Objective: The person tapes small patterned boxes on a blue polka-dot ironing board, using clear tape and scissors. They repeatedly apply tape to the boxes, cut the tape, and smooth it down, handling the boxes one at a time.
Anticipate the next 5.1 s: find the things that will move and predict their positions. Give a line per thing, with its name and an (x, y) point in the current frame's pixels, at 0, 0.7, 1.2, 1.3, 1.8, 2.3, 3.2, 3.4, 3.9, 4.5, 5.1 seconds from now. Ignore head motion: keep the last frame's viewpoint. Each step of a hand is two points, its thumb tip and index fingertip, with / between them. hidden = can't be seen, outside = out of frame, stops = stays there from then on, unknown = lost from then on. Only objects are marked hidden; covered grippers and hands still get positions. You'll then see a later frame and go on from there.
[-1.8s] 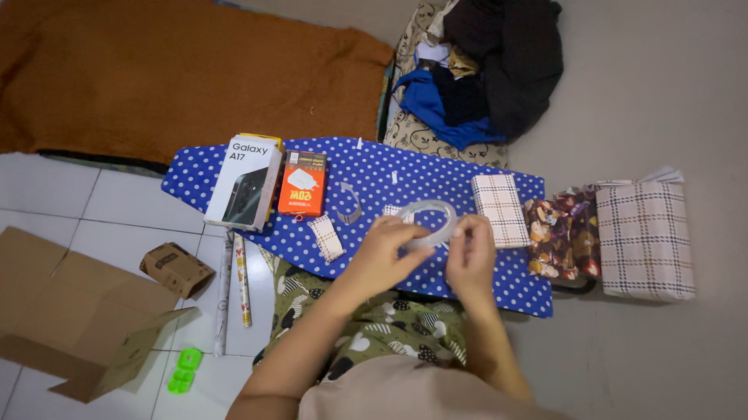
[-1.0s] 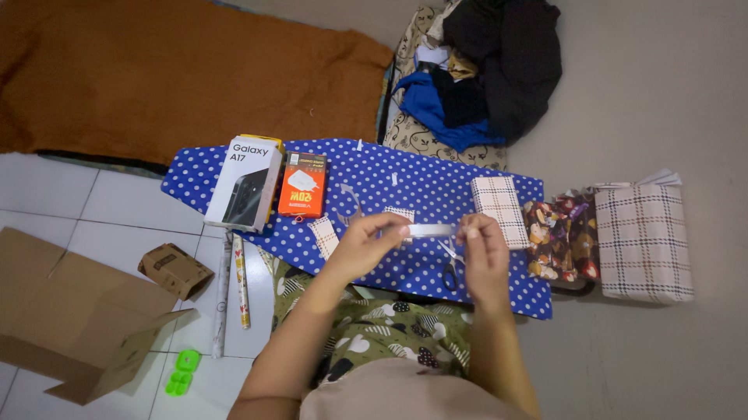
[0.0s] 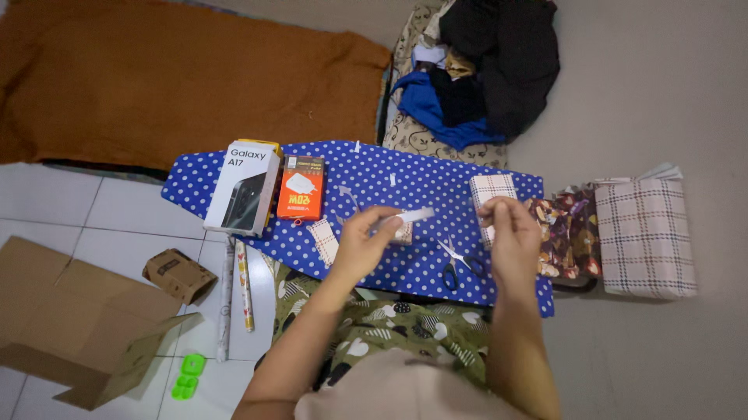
clear tape roll: (407, 217) (416, 217) (408, 218) (407, 223) (386, 276) (345, 273) (316, 264) (332, 240) (359, 228) (370, 223) (380, 226)
left hand: (398, 221)/(400, 216) (385, 221)/(394, 216) (376, 221)/(385, 217) (383, 221)/(391, 220) (412, 249)/(413, 234) (352, 239)/(350, 236) (305, 230)/(307, 235) (307, 220)/(315, 218) (350, 241)/(343, 227) (374, 252)/(369, 240) (381, 270)/(382, 258)
right hand: (496, 208)/(484, 210) (480, 230)/(494, 232) (531, 243)/(517, 247) (529, 241)/(516, 251) (446, 241)/(438, 248) (372, 229)/(376, 224) (354, 239)/(353, 235) (379, 226)/(375, 220) (397, 230)/(390, 214) (405, 234)/(409, 219) (420, 232)/(415, 207)

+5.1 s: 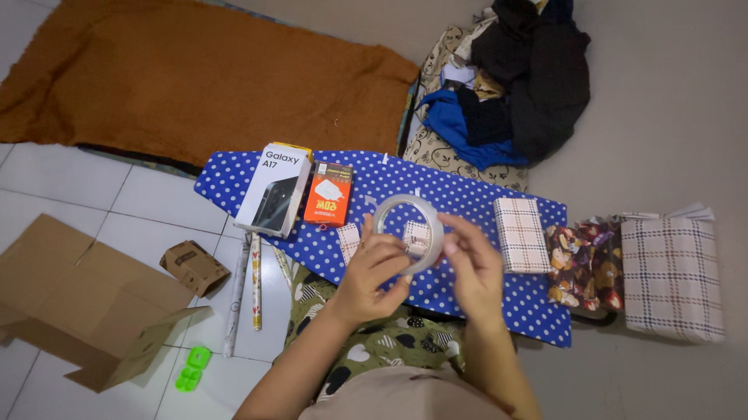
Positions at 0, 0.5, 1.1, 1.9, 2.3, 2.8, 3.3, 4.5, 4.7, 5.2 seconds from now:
clear tape roll: (407, 234) (408, 235) (389, 223) (425, 251) (428, 263) (443, 233) (469, 243) (373, 241) stops
black-handled scissors: (476, 279) (476, 279) (476, 279) (476, 279) (476, 279) (477, 275) (513, 246) (393, 242) stops
left hand: (406, 278)/(407, 266) (406, 276)/(408, 264) (407, 236)/(399, 215) (438, 231)/(443, 210) (457, 233)/(464, 225) (457, 211)/(472, 200) (464, 216)/(488, 212) (362, 218)/(372, 206) (362, 217)/(370, 200) (371, 226)/(368, 216)
right hand: (447, 243)/(443, 218) (451, 235)/(451, 230) (466, 203)/(459, 205) (468, 206)/(470, 202) (525, 208)/(560, 175) (477, 289)/(481, 273) (502, 273)/(507, 227) (399, 273)/(400, 235) (396, 278)/(394, 241) (390, 276)/(391, 242)

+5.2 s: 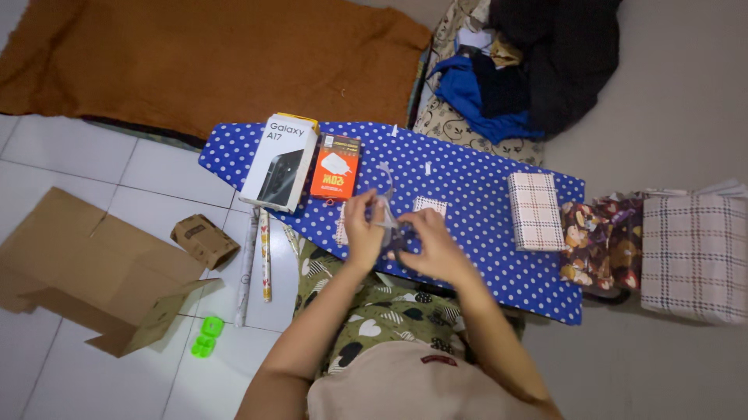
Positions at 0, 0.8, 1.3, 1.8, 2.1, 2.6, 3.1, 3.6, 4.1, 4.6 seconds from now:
clear tape roll: (385, 220) (384, 219) (404, 240) (387, 225) (378, 223) (374, 213) stops
black-handled scissors: (395, 232) (482, 237) (505, 257) (505, 257) (505, 257) (505, 257) (505, 257) (505, 257) (491, 245) (486, 241)
strip of clear tape: hidden hidden (415, 204) (430, 211) (453, 209) (452, 226) (443, 228) (433, 237) (428, 231) (431, 230)
left hand: (379, 204)/(375, 194) (374, 204)/(375, 181) (399, 224)/(406, 196) (401, 228)/(404, 223) (395, 223)/(395, 222) (369, 188)/(366, 185) (414, 212)/(427, 199) (422, 228)/(435, 224) (415, 238)/(418, 236) (417, 239)/(423, 229)
right hand: (397, 257)/(399, 222) (466, 247)/(486, 233) (418, 212)/(416, 207) (441, 217)/(440, 216) (460, 211)/(459, 211) (462, 238)/(461, 235) (452, 235)/(453, 232) (441, 252)/(437, 249) (443, 233)/(438, 222) (475, 258)/(490, 241)

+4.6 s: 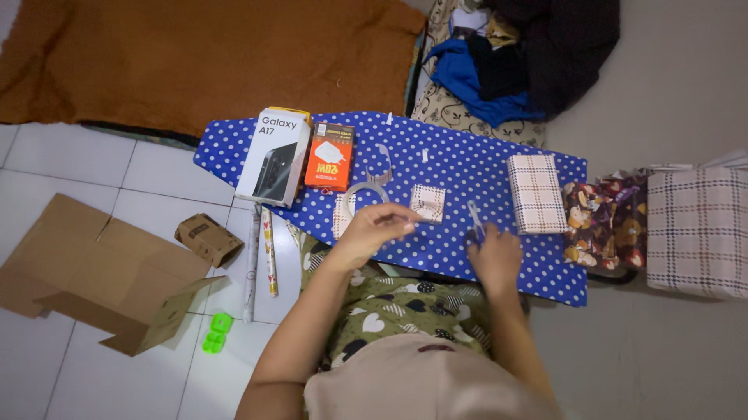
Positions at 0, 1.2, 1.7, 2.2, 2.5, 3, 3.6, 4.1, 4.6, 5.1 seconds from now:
black-handled scissors: (477, 226) (495, 208) (502, 216) (537, 212) (480, 251) (450, 252) (446, 241) (467, 237) (476, 236) (482, 236)
strip of clear tape: (424, 219) (431, 214) (461, 215) (445, 188) (457, 185) (456, 188) (446, 184) (423, 194) (402, 203) (384, 210)
left hand: (410, 229)/(416, 219) (419, 226)/(413, 203) (453, 228)/(457, 211) (442, 188)/(444, 180) (434, 184)/(441, 164) (426, 193)/(435, 178) (418, 194)/(422, 180) (393, 186)/(399, 167) (386, 194)/(406, 177) (343, 207)/(355, 184)
right hand: (474, 247)/(488, 228) (449, 211)/(474, 183) (460, 222)/(481, 188) (487, 213)/(515, 180) (464, 274)/(441, 228) (466, 259)/(417, 241) (471, 244)/(419, 228) (444, 240)/(449, 218) (462, 243)/(457, 213) (392, 217)/(391, 211)

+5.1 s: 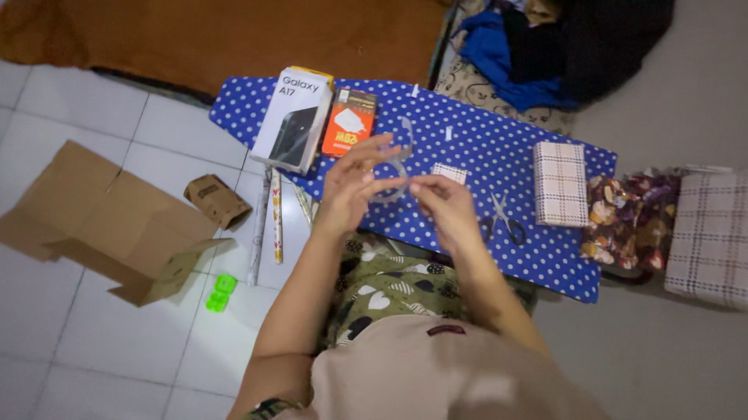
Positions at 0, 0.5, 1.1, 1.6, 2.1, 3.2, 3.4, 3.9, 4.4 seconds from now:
strip of clear tape: (408, 182) (366, 198) hidden hidden hidden hidden hidden hidden hidden
left hand: (369, 174)/(382, 151) (329, 185)/(333, 168) (345, 188)/(351, 173) (341, 193)/(349, 179) (357, 208)/(367, 190) (428, 201)/(431, 188) (445, 194)/(448, 180) (448, 198)/(449, 191) (448, 198)/(447, 186)
right hand: (414, 191)/(413, 184) (365, 203)/(367, 200) (366, 208)/(377, 200) (366, 206)/(380, 202) (380, 207)/(387, 199) (461, 222)/(462, 220) (488, 226)/(488, 225) (476, 209)/(476, 206) (461, 204)/(461, 203)

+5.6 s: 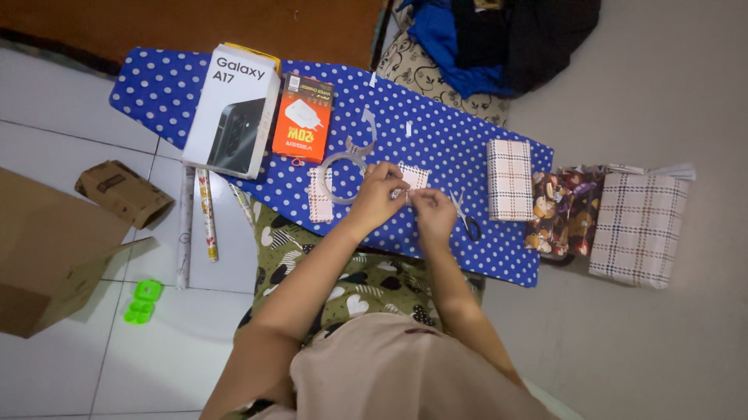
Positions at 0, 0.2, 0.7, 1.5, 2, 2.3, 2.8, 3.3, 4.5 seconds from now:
right hand: (412, 192)/(415, 192) (412, 192)/(420, 188) (411, 190)/(413, 188) (416, 195)/(411, 187) (412, 203)/(425, 196) (410, 215)/(416, 208) (415, 203)/(421, 189) (415, 199)/(418, 187) (413, 196)/(413, 189)

